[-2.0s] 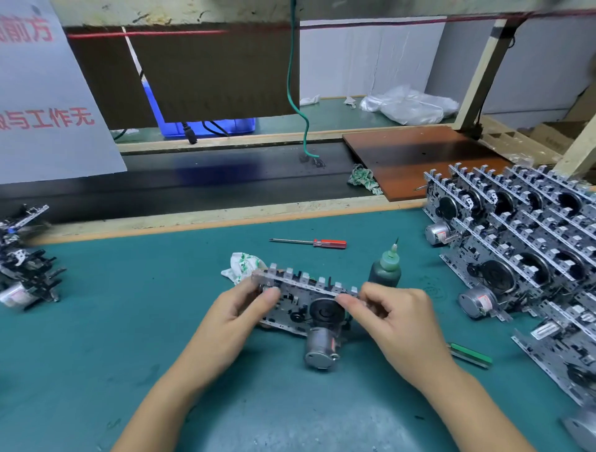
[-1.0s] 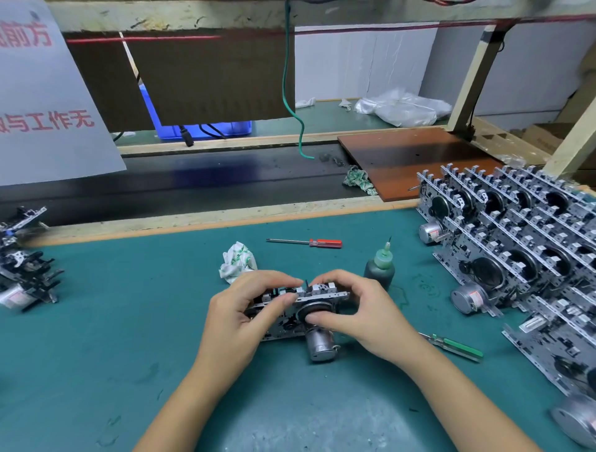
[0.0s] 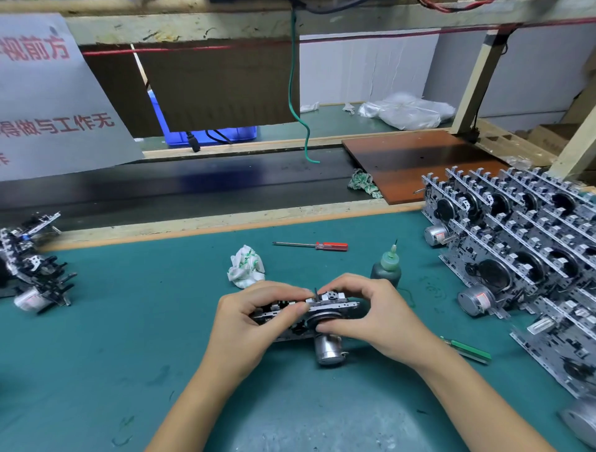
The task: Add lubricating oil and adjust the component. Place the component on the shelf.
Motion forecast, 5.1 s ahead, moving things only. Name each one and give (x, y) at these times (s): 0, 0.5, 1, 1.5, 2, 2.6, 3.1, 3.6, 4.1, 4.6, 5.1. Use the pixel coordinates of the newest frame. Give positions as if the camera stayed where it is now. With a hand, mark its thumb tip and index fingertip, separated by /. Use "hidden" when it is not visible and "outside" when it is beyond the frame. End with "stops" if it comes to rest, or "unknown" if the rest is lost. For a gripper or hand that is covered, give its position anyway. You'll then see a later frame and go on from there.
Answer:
metal cassette mechanism with motor: (305, 319) (306, 318) (273, 319) (212, 250) (225, 261) stops
metal cassette mechanism with motor: (39, 276) (39, 276) (39, 276) (39, 276) (39, 276) (36, 281) (126, 246) (69, 264) (65, 282) (133, 262) (324, 317)
left hand: (308, 307)/(313, 292) (311, 304)/(315, 290) (269, 273)/(270, 276) (195, 234)/(201, 238) (139, 250)/(136, 250) outside (73, 211)/(70, 229) (31, 274)/(27, 258) (70, 264)/(54, 270) (130, 282)/(144, 250) (307, 393)/(323, 327)
right hand: (312, 327)/(315, 302) (312, 326)/(316, 298) (333, 282)/(323, 285) (308, 317)/(302, 312) (304, 325)/(296, 319) (303, 325)/(296, 321) (300, 326)/(294, 324) (77, 272)/(78, 254) (69, 238)/(43, 228) (175, 257)/(161, 238) (341, 332)/(349, 341)

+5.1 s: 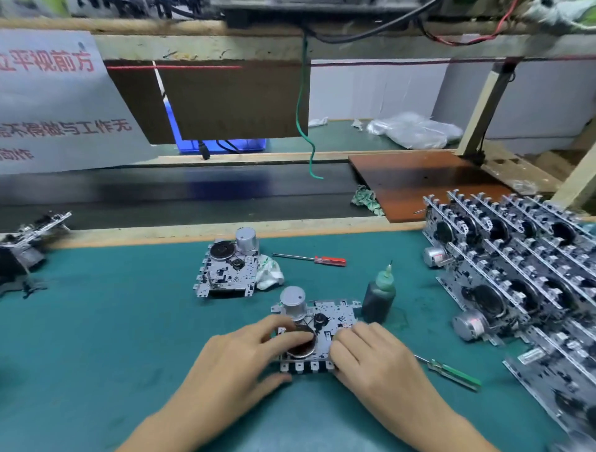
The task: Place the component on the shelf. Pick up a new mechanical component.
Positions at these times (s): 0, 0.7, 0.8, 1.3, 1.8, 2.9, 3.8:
metal cassette mechanism with motor: (317, 332) (322, 336) (323, 338) (325, 340) (324, 341) (299, 344) (324, 341)
oil bottle with green nozzle: (378, 297) (378, 297) (378, 297) (380, 296) (402, 288) (329, 322) (398, 292)
left hand: (295, 407)/(315, 342) (308, 391)/(301, 290) (310, 399)/(300, 286) (317, 396)/(308, 286) (319, 398)/(308, 291) stops
right hand: (332, 348)/(339, 358) (376, 304)/(386, 291) (379, 306)/(398, 287) (362, 310)/(382, 289) (410, 276)/(401, 278) (314, 302)/(333, 320) (409, 268)/(385, 277)

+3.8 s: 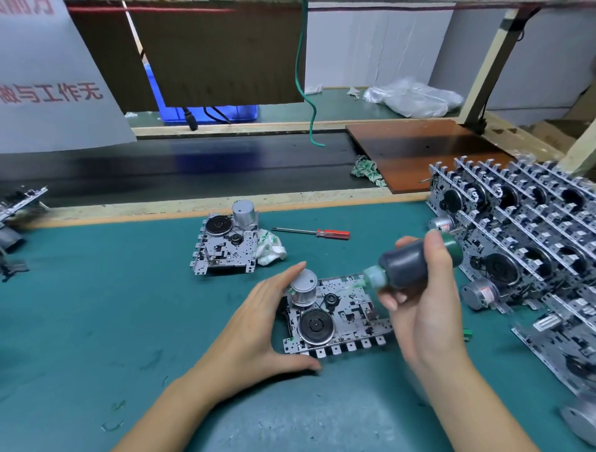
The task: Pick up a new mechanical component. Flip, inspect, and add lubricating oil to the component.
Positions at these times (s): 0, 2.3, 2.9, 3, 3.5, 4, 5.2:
metal cassette mechanism with motor: (335, 315) (301, 292) (330, 322) (328, 322) (318, 328) (314, 317) (293, 321)
oil bottle with green nozzle: (414, 262) (393, 268) (385, 255) stops
green-handled screwdriver: (468, 334) (468, 334) (468, 334) (468, 334) (468, 334) (468, 334) (357, 334)
left hand: (327, 372)/(312, 263) (304, 305)/(274, 295) (330, 293)/(315, 267) (322, 301)/(306, 275) (315, 311)/(314, 279) (263, 250)/(362, 281) (254, 275)/(320, 297)
right hand: (429, 236)/(399, 247) (392, 247)/(375, 255) (365, 262)/(383, 241) (371, 251)/(401, 238) (332, 364)/(333, 290) (366, 335)/(308, 318) (323, 318)/(351, 357)

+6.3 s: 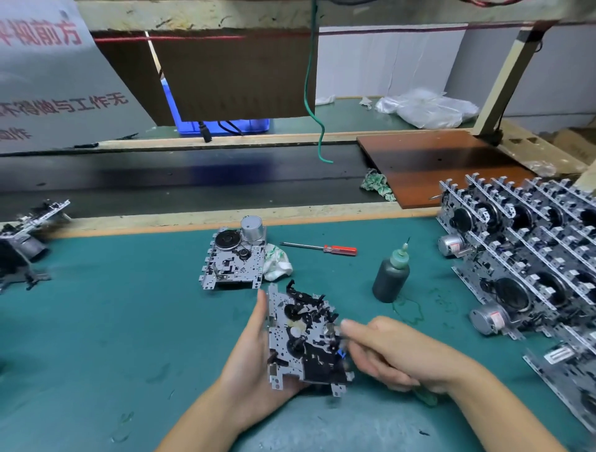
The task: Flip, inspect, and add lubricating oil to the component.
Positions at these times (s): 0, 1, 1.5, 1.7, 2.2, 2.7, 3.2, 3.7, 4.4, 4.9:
metal cassette mechanism with motor: (305, 339) (300, 342) (319, 383) (331, 357) (324, 349) (328, 353) (330, 355) (328, 356) (331, 354) (334, 354)
green-handled screwdriver: (405, 383) (404, 338) stops
left hand: (265, 289)/(329, 310) (273, 296)/(331, 314) (331, 312)/(351, 349) (301, 277)/(327, 337) (327, 403)/(278, 384) (331, 410)/(279, 386) (335, 436)/(280, 405) (314, 421)/(257, 410) (312, 398)/(257, 403) (331, 403)/(271, 411)
right hand: (336, 321)/(375, 378) (379, 278)/(389, 259) (400, 386)/(366, 359) (363, 409)/(375, 362) (354, 387)/(388, 379) (356, 401)/(397, 394) (361, 400)/(400, 395) (360, 396)/(398, 392) (362, 418)/(408, 404) (365, 418)/(406, 399)

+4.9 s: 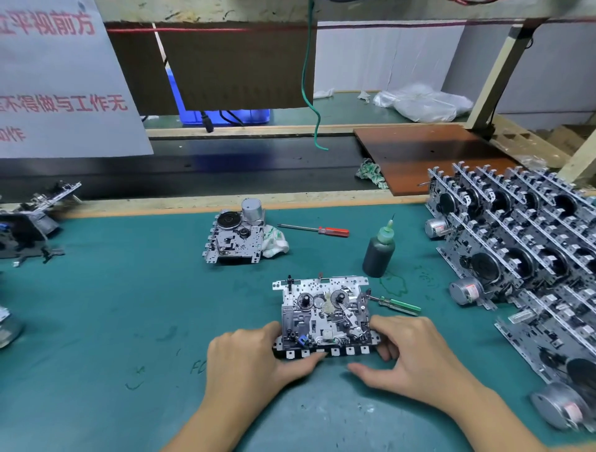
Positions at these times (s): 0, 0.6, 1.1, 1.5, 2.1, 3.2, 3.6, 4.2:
metal cassette mechanism with motor: (324, 317) (326, 317) (324, 316) (315, 305) (317, 304) (329, 306) stops
left hand: (320, 357)/(268, 364) (326, 363)/(274, 364) (327, 373)/(267, 352) (281, 266)/(260, 334) (309, 285)/(313, 273) (327, 286)/(338, 280) (327, 284)/(337, 277) (328, 279)/(337, 270)
right hand: (351, 370)/(387, 356) (347, 362)/(383, 355) (348, 357)/(387, 359) (346, 281)/(366, 334) (325, 317)/(335, 283) (324, 315)/(332, 290) (326, 313)/(331, 289) (323, 314)/(328, 283)

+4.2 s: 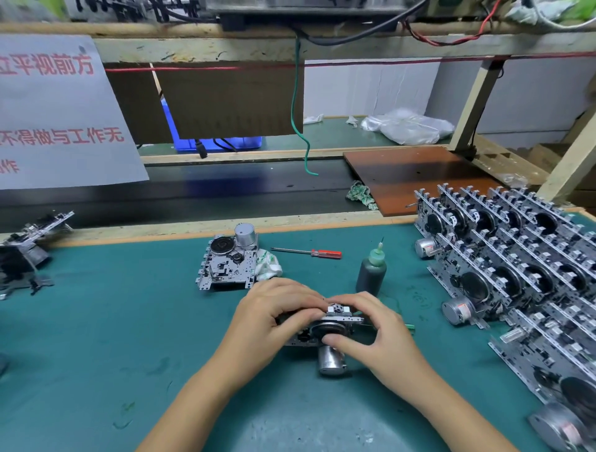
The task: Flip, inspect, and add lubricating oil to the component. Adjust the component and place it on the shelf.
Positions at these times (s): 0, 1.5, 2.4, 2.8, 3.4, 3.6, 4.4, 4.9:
metal cassette mechanism with motor: (322, 330) (507, 267) outside outside outside outside hidden hidden
left hand: (321, 304)/(330, 295) (517, 226)/(500, 219) outside outside outside outside (282, 300)/(303, 292) outside
right hand: (317, 340)/(322, 308) (535, 235)/(592, 261) outside outside outside outside (277, 308)/(294, 312) outside/(1, 376)

